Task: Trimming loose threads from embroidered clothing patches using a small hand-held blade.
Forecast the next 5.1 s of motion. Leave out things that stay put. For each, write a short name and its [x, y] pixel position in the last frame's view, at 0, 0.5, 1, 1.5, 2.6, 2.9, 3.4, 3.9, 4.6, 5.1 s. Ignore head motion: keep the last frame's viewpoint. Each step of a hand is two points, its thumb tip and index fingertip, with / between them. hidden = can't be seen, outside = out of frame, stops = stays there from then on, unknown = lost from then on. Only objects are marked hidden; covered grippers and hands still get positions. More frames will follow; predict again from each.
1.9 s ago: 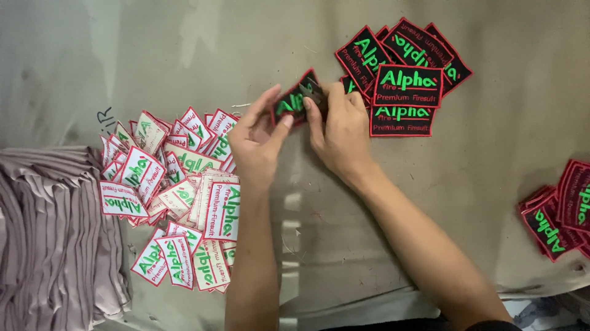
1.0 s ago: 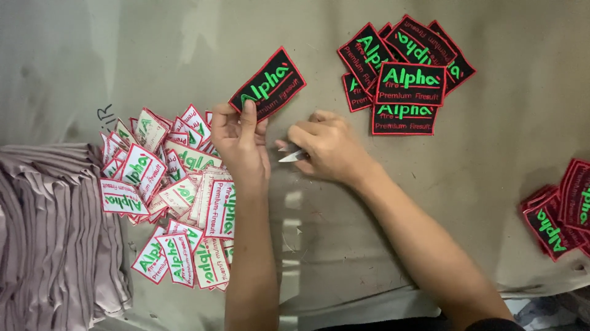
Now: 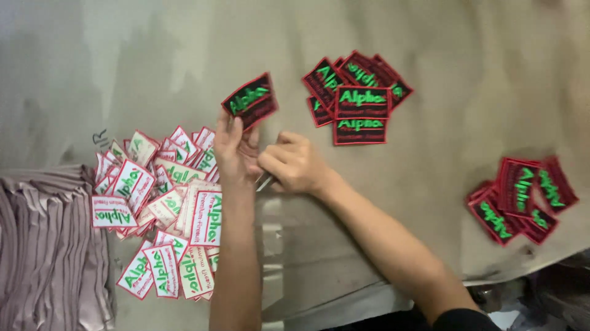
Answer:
small metal thread snips: [265, 182] [242, 206] [355, 160] [386, 149] [339, 72] [332, 69] [298, 118] [286, 139] [288, 133] [285, 132]
black Alpha patch with red border: [250, 102] [250, 152] [222, 161] [370, 106] stops
black Alpha patch with red border: [518, 187] [518, 187] [518, 187] [358, 130] hidden outside [201, 56] [224, 77] [213, 72] [222, 71]
left hand: [240, 120]/[231, 104] [258, 169]/[232, 149] [254, 191]/[229, 164] [265, 167]/[252, 151] [259, 103]/[267, 113] [249, 103]/[259, 106] [276, 105]/[279, 84] [271, 112]/[275, 90] [278, 91]/[271, 87] [281, 91]/[274, 85]
right hand: [264, 168]/[270, 171] [236, 203]/[235, 192] [339, 167]/[357, 161] [375, 146]/[378, 147] [317, 62]/[315, 79] [305, 61]/[307, 84] [271, 102]/[277, 106] [264, 115]/[269, 118] [263, 120]/[270, 124] [262, 118]/[265, 121]

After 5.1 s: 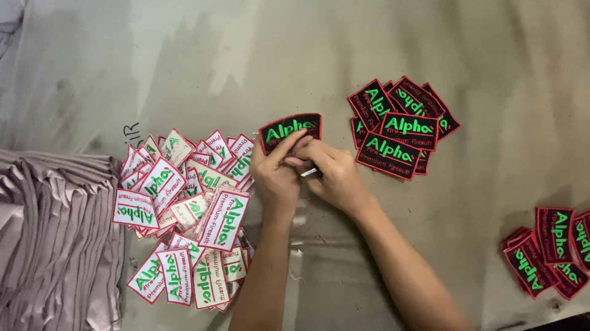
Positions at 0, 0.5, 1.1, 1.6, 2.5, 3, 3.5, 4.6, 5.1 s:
small metal thread snips: [311, 171] [315, 170] [308, 171] [301, 165] [317, 127] [316, 127] [316, 126] [317, 125] [365, 122]
black Alpha patch with red border: [290, 132] [294, 134] [305, 135] [292, 129] [284, 123] [282, 125] [285, 125] [286, 125] [314, 119]
left hand: [311, 135]/[306, 130] [301, 144]/[306, 131] [305, 147]/[316, 134] [302, 138]/[302, 135] [302, 139]/[278, 139] [296, 135]/[268, 143] [298, 137]/[272, 143] [298, 139]/[272, 143] [307, 143]/[290, 144]
right hand: [291, 157]/[293, 160] [291, 157]/[295, 163] [292, 159]/[297, 160] [290, 157]/[294, 152] [314, 134]/[324, 126] [310, 135]/[322, 122] [312, 134]/[318, 128] [315, 132]/[321, 123] [335, 121]/[339, 130]

